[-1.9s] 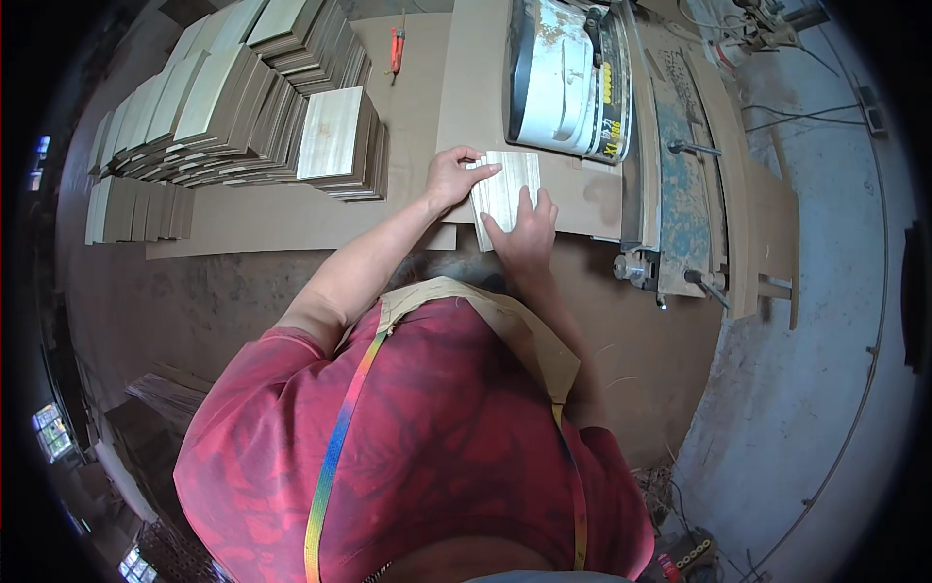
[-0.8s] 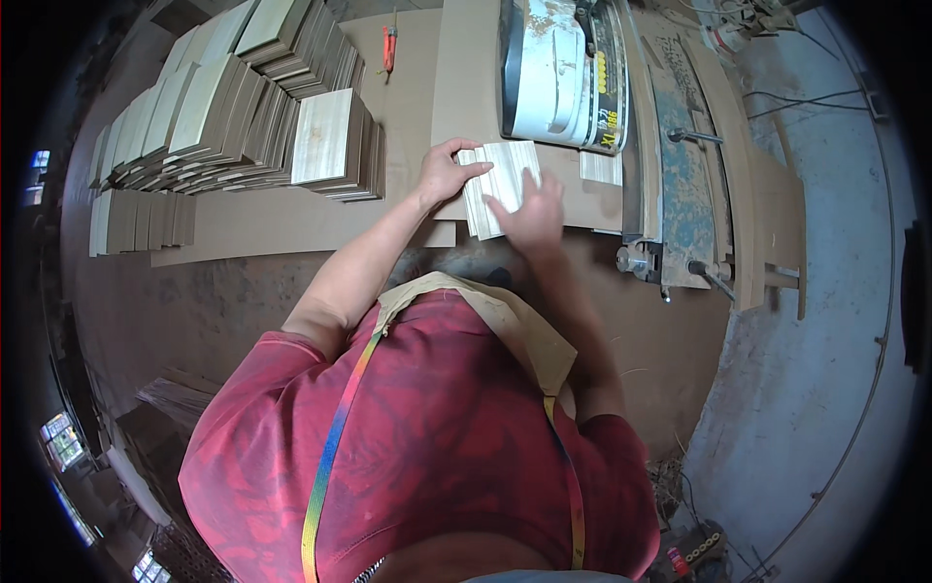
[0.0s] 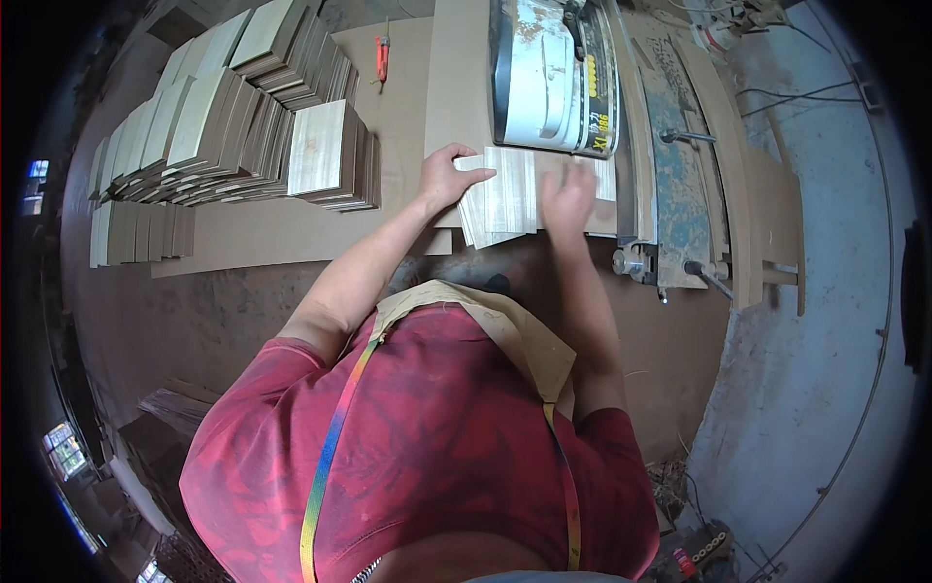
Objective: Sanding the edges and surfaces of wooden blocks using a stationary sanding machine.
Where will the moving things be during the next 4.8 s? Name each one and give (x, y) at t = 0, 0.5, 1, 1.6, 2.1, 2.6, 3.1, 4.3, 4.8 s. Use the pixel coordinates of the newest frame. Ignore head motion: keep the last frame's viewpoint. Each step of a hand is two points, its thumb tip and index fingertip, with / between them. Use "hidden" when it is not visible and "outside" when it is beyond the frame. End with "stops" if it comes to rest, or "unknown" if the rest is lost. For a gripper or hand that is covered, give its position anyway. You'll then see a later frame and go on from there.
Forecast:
thin wooden board: (513, 189) (587, 203) (590, 174) hidden hidden hidden hidden hidden hidden
thin wooden board: hidden hidden hidden (596, 206) (593, 168) hidden hidden hidden hidden
thin wooden board: hidden hidden hidden hidden (514, 183) (584, 193) (587, 207) hidden hidden
thin wooden board: hidden hidden hidden hidden hidden hidden hidden (575, 203) (591, 175)
left hand: (482, 175)/(472, 154) (467, 186)/(472, 161) (487, 176)/(475, 165) (487, 180)/(483, 170) (488, 175)/(480, 166) (460, 175)/(464, 155) (466, 167)/(459, 156) (463, 170)/(466, 156) (477, 177)/(474, 168)
right hand: (539, 178)/(561, 165) (563, 225)/(589, 208) (517, 198)/(539, 179) (574, 228)/(595, 215) (513, 204)/(532, 184) (563, 212)/(586, 201) (568, 200)/(583, 187) (545, 226)/(572, 206) (529, 191)/(551, 173)

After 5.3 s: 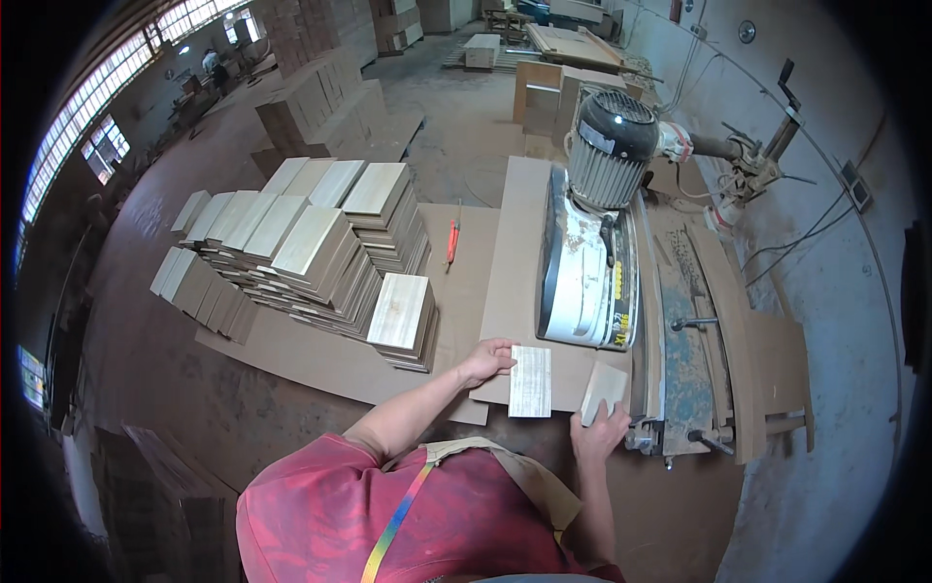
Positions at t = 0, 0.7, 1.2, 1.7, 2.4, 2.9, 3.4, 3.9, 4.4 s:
small stack of wooden boards: (530, 382) (536, 381) (532, 379) (522, 387) (607, 380) (629, 358) hidden hidden hidden
thick stack of wooden boards: (399, 313) (399, 313) (399, 313) (399, 313) (399, 313) (399, 313) (437, 313) (441, 308) (493, 354)
thin wooden board: (604, 394) (615, 355) hidden hidden hidden hidden hidden hidden hidden
thin wooden board: hidden (545, 374) (579, 384) (605, 369) hidden hidden hidden hidden hidden
left hand: (515, 361)/(519, 352) (525, 358)/(517, 356) (514, 354)/(511, 354) (501, 353)/(495, 354) (534, 369)/(531, 372) (460, 415)/(456, 425) (459, 307)/(456, 317) (474, 304)/(466, 311) (526, 346)/(520, 327)
right hand: (578, 415)/(600, 400) (528, 397)/(553, 378) (554, 412)/(586, 393) (588, 372)/(606, 359) (588, 403)/(605, 393) (572, 379)/(578, 366) (472, 317)/(477, 332) (481, 312)/(488, 323) (567, 369)/(561, 360)

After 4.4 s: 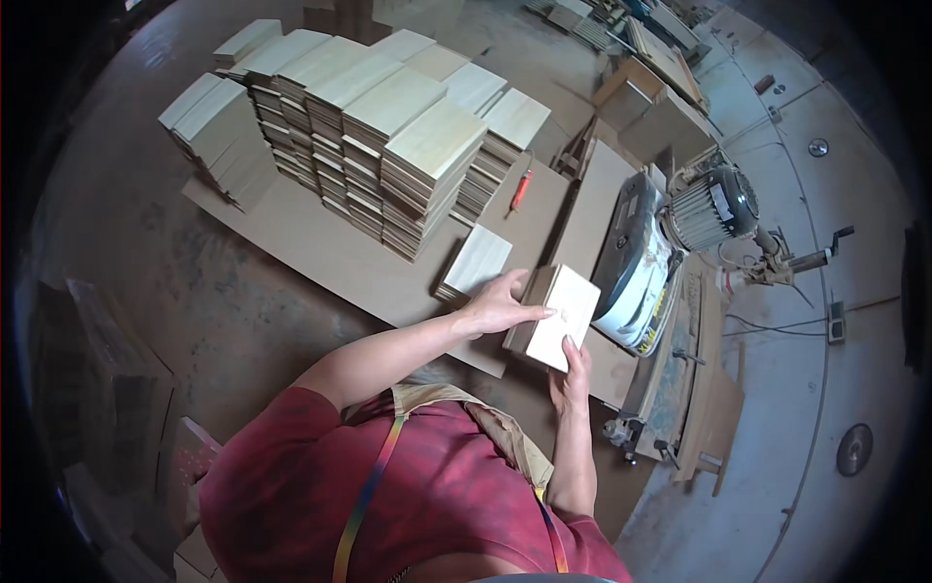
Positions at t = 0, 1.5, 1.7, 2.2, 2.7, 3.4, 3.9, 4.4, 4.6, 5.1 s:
thick stack of wooden boards: (559, 318) (564, 352) (561, 356) (572, 372) (572, 358) (571, 349) (570, 353) (571, 351) (564, 350) (578, 352)
thin wooden board: hidden (556, 337) (592, 367) (599, 406) (584, 388) (576, 352) hidden hidden hidden hidden
thin wooden board: hidden hidden hidden hidden hidden hidden (572, 375) (597, 359) hidden hidden
thin wooden board: hidden hidden hidden hidden hidden hidden hidden (533, 339) (546, 354) (588, 362)
left hand: (540, 306)/(534, 284) (538, 320)/(543, 307) (539, 335)/(545, 314) (564, 365)/(574, 343) (535, 348)/(546, 328) (507, 305)/(504, 295) (511, 318)/(514, 304) (515, 324)/(514, 307) (516, 319)/(514, 305) (519, 325)/(522, 311)
right hand: (565, 340)/(558, 328) (538, 362)/(559, 346) (569, 384)/(588, 376) (580, 423)/(598, 414) (563, 405)/(582, 395) (561, 350)/(580, 346) (538, 386)/(567, 381) (537, 349)/(565, 341) (514, 372)/(551, 362) (570, 356)/(589, 352)

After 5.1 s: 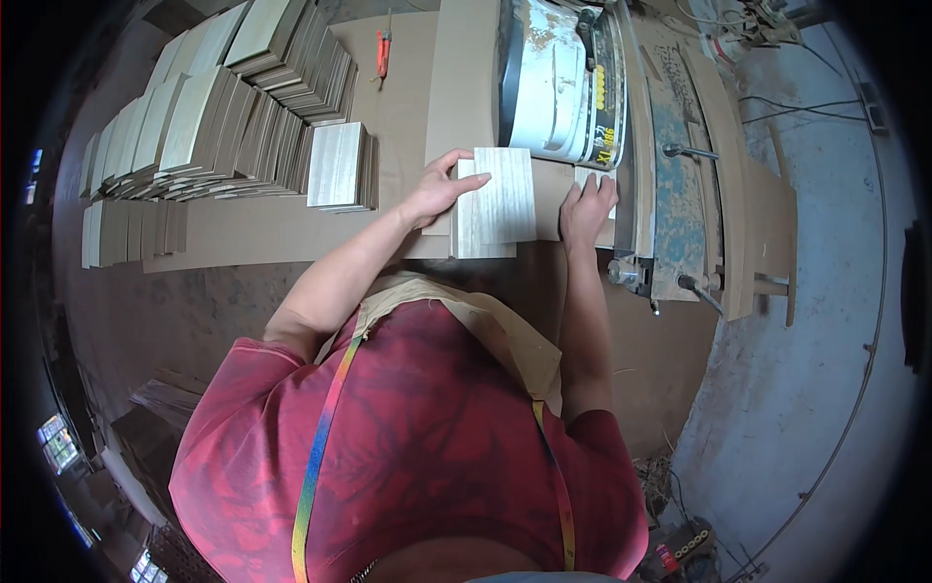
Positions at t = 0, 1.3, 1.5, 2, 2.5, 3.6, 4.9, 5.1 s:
thin wooden board: hidden hidden (500, 201) (593, 195) hidden hidden hidden hidden
thin wooden board: hidden hidden hidden hidden (559, 206) (593, 192) hidden hidden
thin wooden board: hidden hidden hidden hidden hidden hidden (574, 220) (591, 194)
left hand: (484, 184)/(485, 167) (462, 150)/(476, 161) (459, 145)/(483, 158) (477, 180)/(479, 160) (478, 173)/(474, 160) (480, 186)/(487, 169) (483, 184)/(484, 166) (477, 190)/(490, 167)
right hand: (571, 189)/(591, 177) (475, 233)/(509, 198) (480, 236)/(510, 201) (573, 206)/(591, 192) (528, 231)/(559, 210) (574, 201)/(593, 187) (542, 239)/(573, 220) (569, 211)/(590, 195)

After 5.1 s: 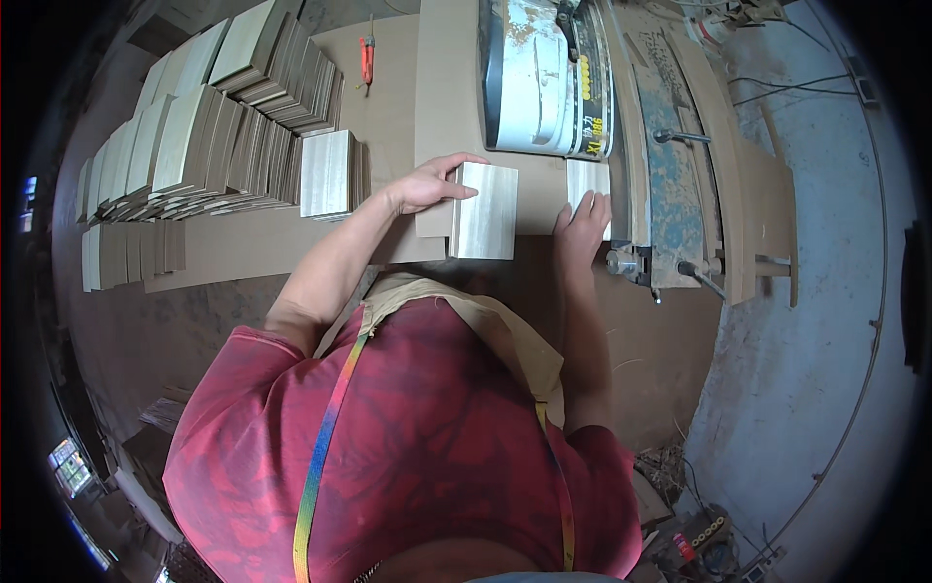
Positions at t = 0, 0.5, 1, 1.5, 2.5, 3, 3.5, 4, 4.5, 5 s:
thick stack of wooden boards: (484, 211) (504, 219) (489, 210) (497, 214) (490, 212) (497, 207) (491, 212) (494, 207) (489, 211) (494, 205)
thin wooden board: hidden (539, 203) (586, 186) hidden hidden hidden hidden hidden hidden hidden
thin wooden board: hidden hidden hidden (511, 211) (586, 169) hidden hidden hidden hidden hidden
thin wooden board: hidden hidden hidden hidden (523, 205) (589, 184) hidden hidden hidden hidden
thin wooden board: hidden hidden hidden hidden hidden hidden (575, 207) (583, 202) (586, 164) hidden
thin wooden board: hidden hidden hidden hidden hidden hidden hidden hidden (521, 194) (585, 174)
left hand: (474, 192)/(486, 168) (507, 192)/(501, 180) (481, 185)/(484, 168) (482, 172)/(485, 173) (486, 184)/(483, 168) (490, 183)/(487, 171) (479, 190)/(484, 173) (482, 184)/(482, 169) (490, 180)/(485, 168) (482, 177)/(483, 167)
right hand: (566, 209)/(587, 192) (515, 231)/(547, 204) (564, 189)/(583, 178) (488, 246)/(519, 216) (500, 230)/(537, 203) (562, 184)/(583, 170) (548, 229)/(578, 212) (563, 209)/(582, 197) (503, 219)/(534, 199) (561, 176)/(579, 165)

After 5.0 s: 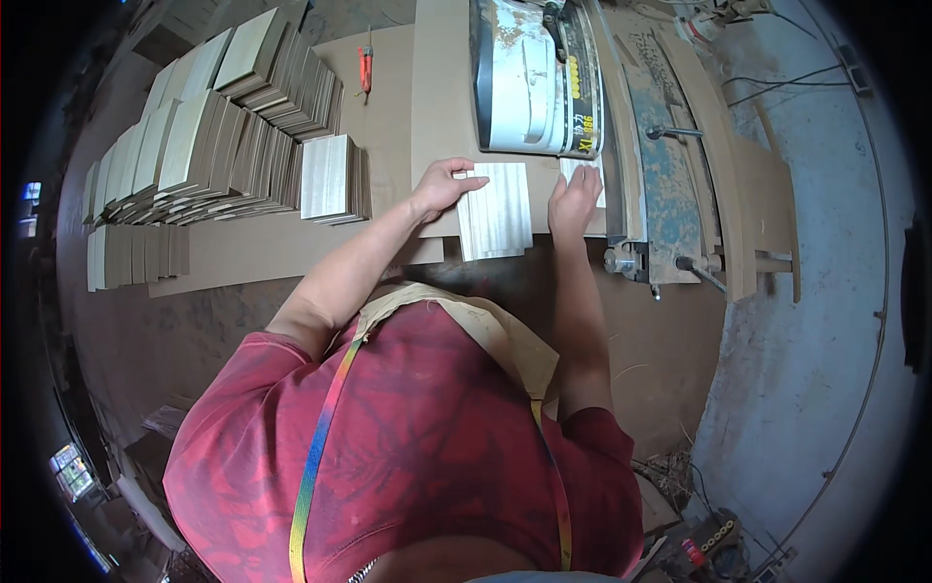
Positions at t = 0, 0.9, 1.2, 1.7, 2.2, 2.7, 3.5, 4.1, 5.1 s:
thin wooden board: hidden (582, 213) (587, 185) (583, 168) hidden hidden hidden hidden hidden
thin wooden board: hidden hidden hidden hidden (574, 196) (568, 167) hidden hidden hidden
thin wooden board: hidden hidden hidden hidden hidden (502, 191) (567, 212) (583, 190) (578, 176)
left hand: (482, 184)/(482, 175) (479, 193)/(481, 180) (489, 182)/(485, 178) (501, 181)/(497, 174) (481, 184)/(485, 172) (485, 183)/(482, 174) (464, 181)/(459, 173) (484, 179)/(480, 173) (478, 184)/(481, 178)
right hand: (559, 181)/(577, 170) (563, 210)/(580, 197) (567, 182)/(583, 177) (524, 203)/(545, 186) (556, 220)/(576, 205) (499, 210)/(520, 191) (545, 209)/(558, 196) (564, 198)/(572, 182) (528, 189)/(550, 173)

